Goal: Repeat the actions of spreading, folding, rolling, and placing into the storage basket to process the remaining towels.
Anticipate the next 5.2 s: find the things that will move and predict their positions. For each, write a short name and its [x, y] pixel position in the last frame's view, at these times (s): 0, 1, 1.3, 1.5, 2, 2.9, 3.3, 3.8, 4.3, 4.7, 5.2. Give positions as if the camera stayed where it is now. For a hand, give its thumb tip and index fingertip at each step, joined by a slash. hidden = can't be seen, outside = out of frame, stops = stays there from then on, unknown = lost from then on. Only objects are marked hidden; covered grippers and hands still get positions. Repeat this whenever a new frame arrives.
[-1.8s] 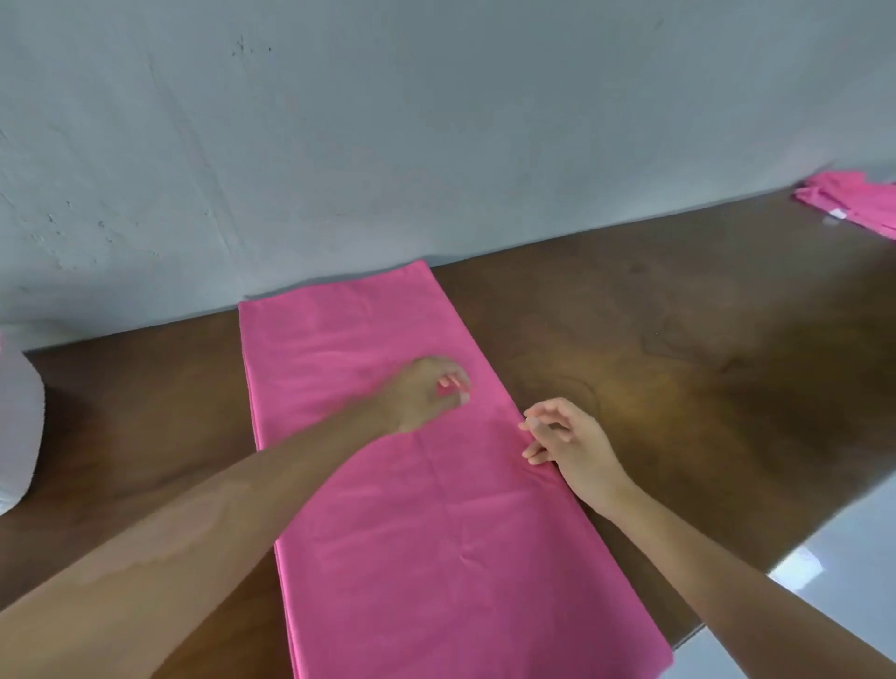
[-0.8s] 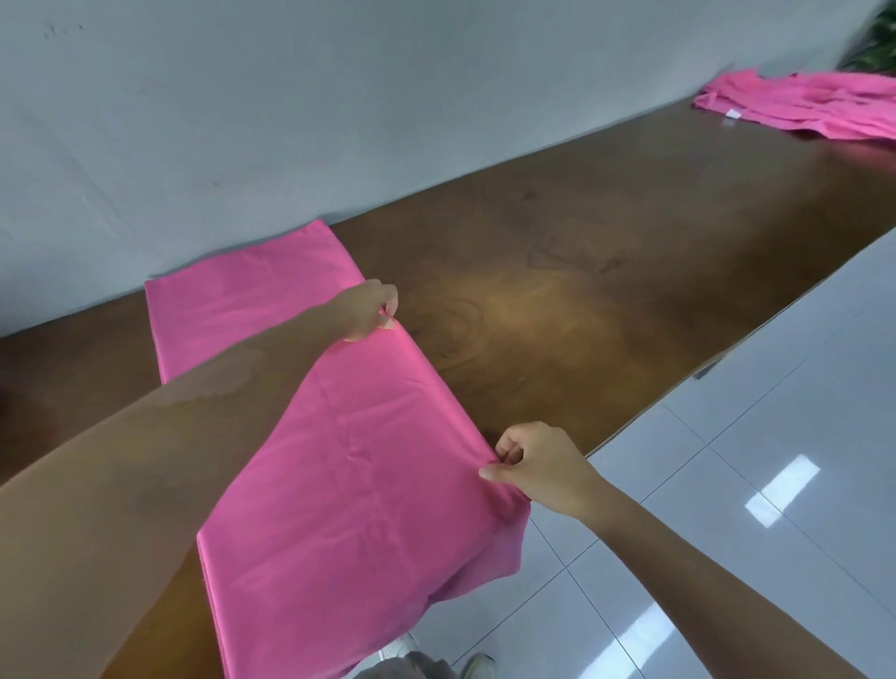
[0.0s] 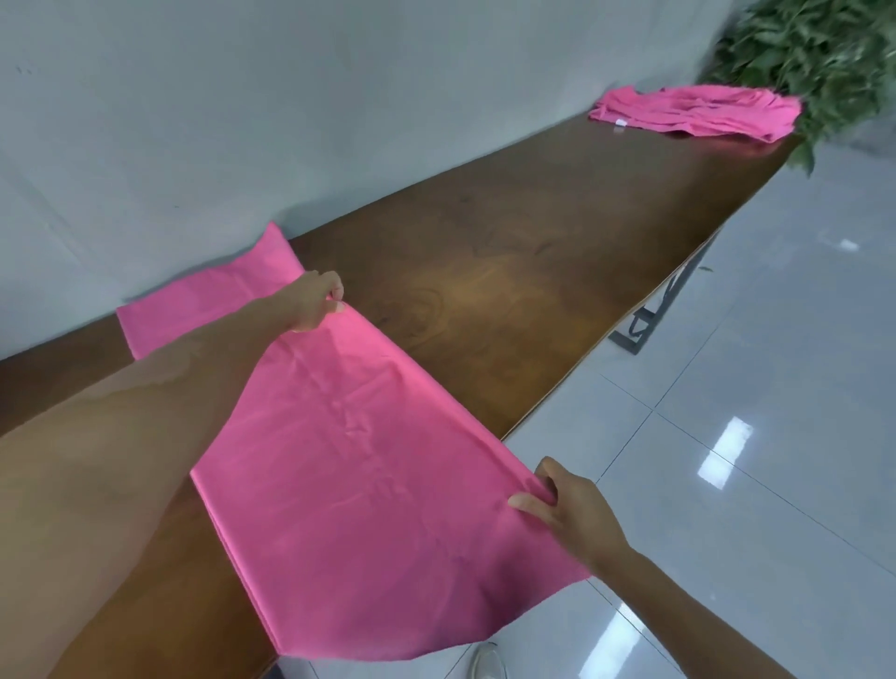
pink towel: [357, 448] [277, 470] [272, 462] [270, 454] [285, 454] [295, 457] [304, 457] [309, 460] [288, 469] [270, 441] [274, 442]
left hand: [337, 304]/[333, 301] [196, 418]/[188, 424] [248, 465]/[250, 449] [337, 520]/[337, 480] [366, 536]/[352, 483] [365, 535]/[349, 485] [363, 533]/[348, 485] [365, 532]/[348, 484] [363, 534]/[350, 486] [315, 487]/[314, 469] [167, 375]/[150, 368]
right hand: [504, 494]/[550, 497] outside outside [433, 659]/[445, 669] [428, 564]/[434, 562] [480, 578]/[468, 586] [498, 582]/[481, 590] [500, 609]/[490, 623] [501, 559]/[501, 579] [414, 470]/[417, 476] [300, 380]/[298, 384]

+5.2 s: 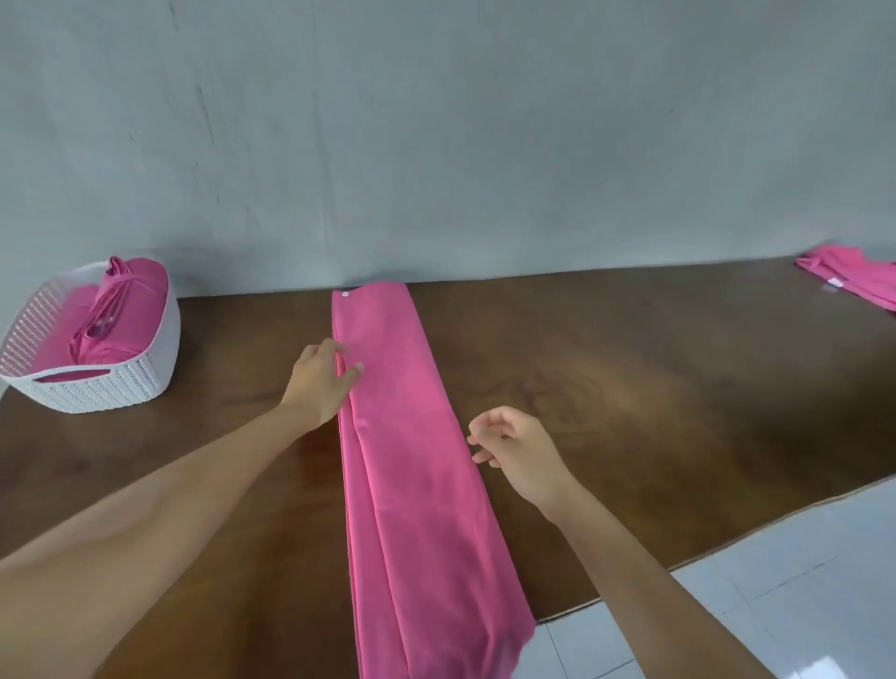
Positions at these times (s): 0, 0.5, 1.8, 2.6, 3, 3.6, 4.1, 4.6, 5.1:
pink towel: [406, 462] [402, 440] [391, 399] [397, 403] [411, 466] [436, 531] [483, 633] outside outside
left hand: [358, 367]/[344, 353] [346, 321]/[340, 333] [376, 286]/[358, 311] [356, 292]/[343, 304] [370, 382]/[354, 396] [394, 471]/[384, 477] [436, 594]/[431, 617] outside outside
right hand: [477, 429]/[473, 432] [460, 378]/[456, 379] [415, 305]/[402, 289] [426, 295]/[419, 298] [435, 390]/[436, 392] [464, 481]/[467, 480] [525, 574]/[526, 579] outside/[585, 677] outside

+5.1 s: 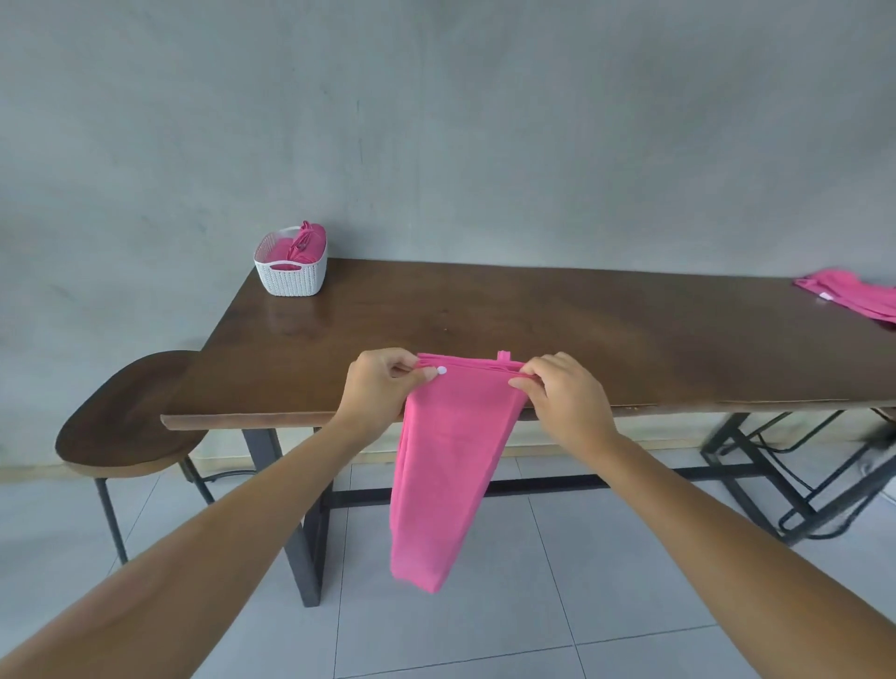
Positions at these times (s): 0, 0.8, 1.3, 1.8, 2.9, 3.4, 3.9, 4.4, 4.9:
pink towel: [448, 469] [395, 560] [410, 509] [423, 504] [477, 406] [495, 411] [500, 413] [491, 387] [478, 351]
left hand: [442, 370]/[428, 380] [376, 393]/[365, 406] [389, 379]/[376, 393] [399, 370]/[393, 381] [459, 348]/[450, 357] [465, 347]/[461, 345] [459, 356]/[463, 356] [454, 319]/[457, 319] [442, 282]/[440, 280]
right hand: [514, 376]/[527, 389] [461, 423]/[482, 432] [469, 402]/[489, 409] [487, 374]/[507, 381] [519, 351]/[529, 353] [531, 345]/[532, 349] [524, 353]/[521, 355] [506, 316]/[505, 318] [494, 281]/[488, 281]

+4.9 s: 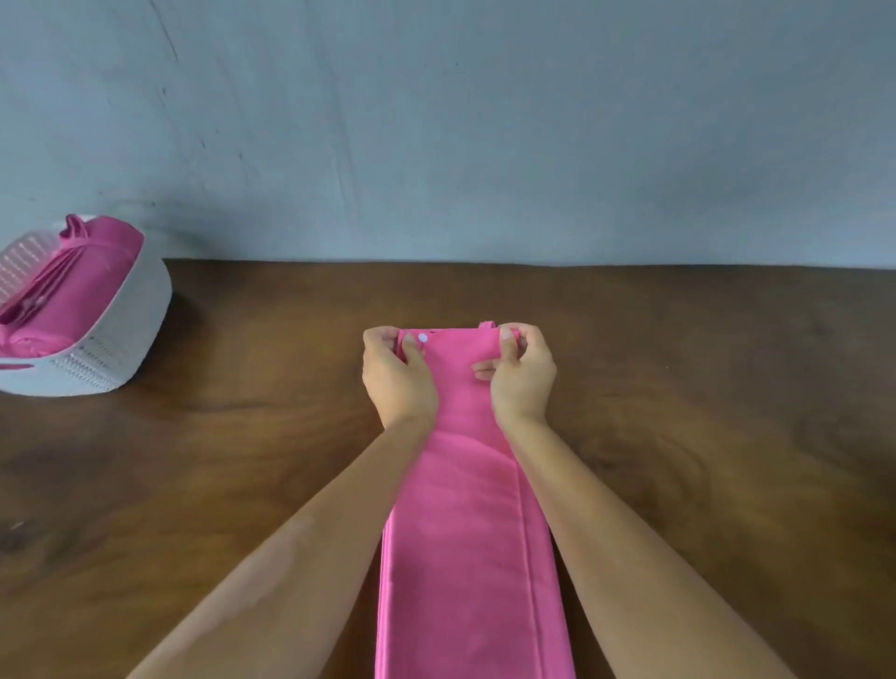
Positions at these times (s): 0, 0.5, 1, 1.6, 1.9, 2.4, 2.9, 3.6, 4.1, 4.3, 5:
pink towel: [465, 525] [465, 429] [466, 426] [469, 476] [469, 514] [471, 537] [557, 513] [579, 471] [596, 475] [608, 479] [615, 489]
left hand: [401, 338]/[397, 334] [423, 268]/[410, 255] [451, 257]/[451, 267] [487, 292]/[483, 297] [519, 431]/[533, 406] [511, 521]/[560, 484] [584, 476]/[599, 421] [621, 434]/[626, 382] [627, 440]/[610, 385] [641, 448]/[609, 394] [773, 592]/[767, 577]
right hand: [515, 334]/[502, 337] [501, 263]/[494, 262] [510, 266]/[512, 259] [538, 395]/[540, 383] [550, 485]/[547, 484] [545, 639]/[568, 639] [668, 539]/[677, 546] [772, 586]/[824, 676] [827, 485]/[873, 534] [857, 443]/[882, 474] outside

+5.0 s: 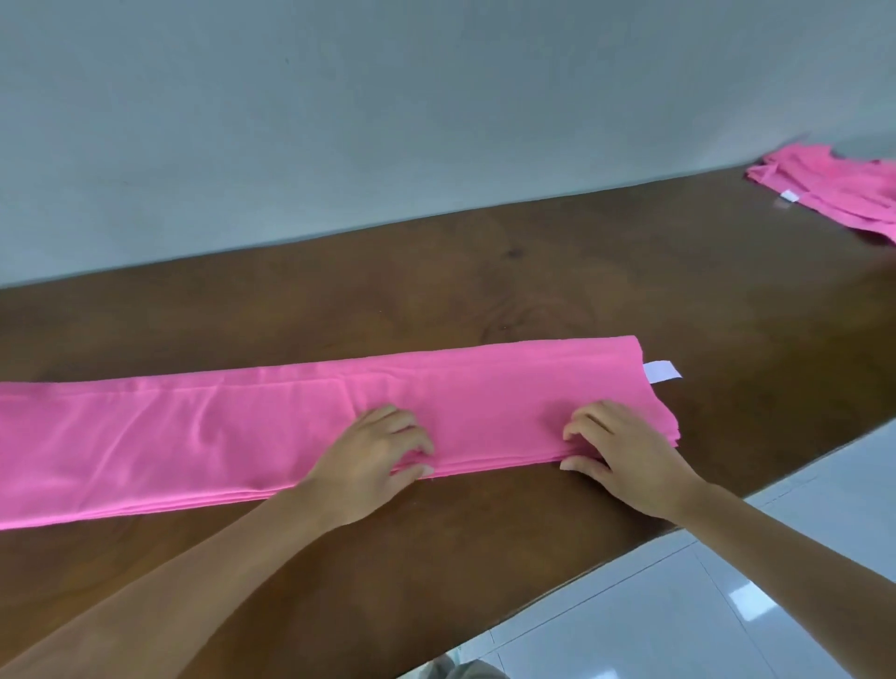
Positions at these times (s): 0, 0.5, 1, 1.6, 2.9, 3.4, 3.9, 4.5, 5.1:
pink towel: [322, 427] [311, 429] [341, 433] [341, 433] [341, 433] [341, 433] [341, 433] [377, 435] [378, 433]
left hand: [432, 468]/[431, 458] [433, 453]/[426, 456] [389, 420]/[391, 399] [271, 424]/[258, 372] [304, 387]/[300, 360] [334, 406]/[312, 366] [341, 409]/[314, 370] [468, 518]/[407, 475] [613, 573]/[525, 530]
right hand: [562, 460]/[570, 441] [591, 423]/[598, 428] [526, 398]/[525, 404] [312, 418]/[333, 367] [302, 423]/[329, 366] [464, 415]/[469, 362] [603, 404]/[601, 349] [619, 418]/[613, 367] [614, 425]/[612, 371]

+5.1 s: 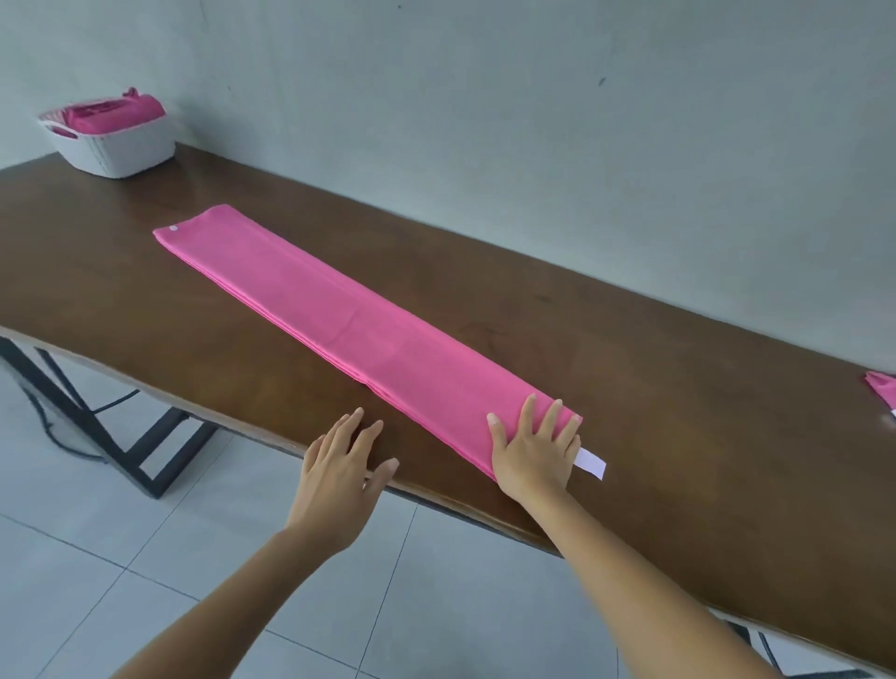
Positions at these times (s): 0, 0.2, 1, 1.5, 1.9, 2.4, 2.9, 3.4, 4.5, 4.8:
pink towel: [357, 332] [368, 342] [392, 346] [380, 341] [372, 344] [378, 345] [371, 347] [380, 360] stops
left hand: [392, 455]/[377, 419] [432, 456]/[407, 422] [618, 497]/[585, 469] [609, 478]/[579, 429] [594, 453]/[574, 429] [582, 446]/[556, 428] [556, 443]/[548, 437] [573, 472]/[564, 467] [569, 492]/[549, 490] [541, 485]/[545, 496]
right hand: [495, 413]/[537, 396] [516, 424]/[539, 399] [636, 420]/[593, 434] [611, 410]/[600, 414] [564, 411]/[579, 421] [578, 405]/[569, 407] [581, 428]/[565, 410] [576, 452]/[566, 446] [561, 455]/[568, 454] [563, 453]/[563, 450]

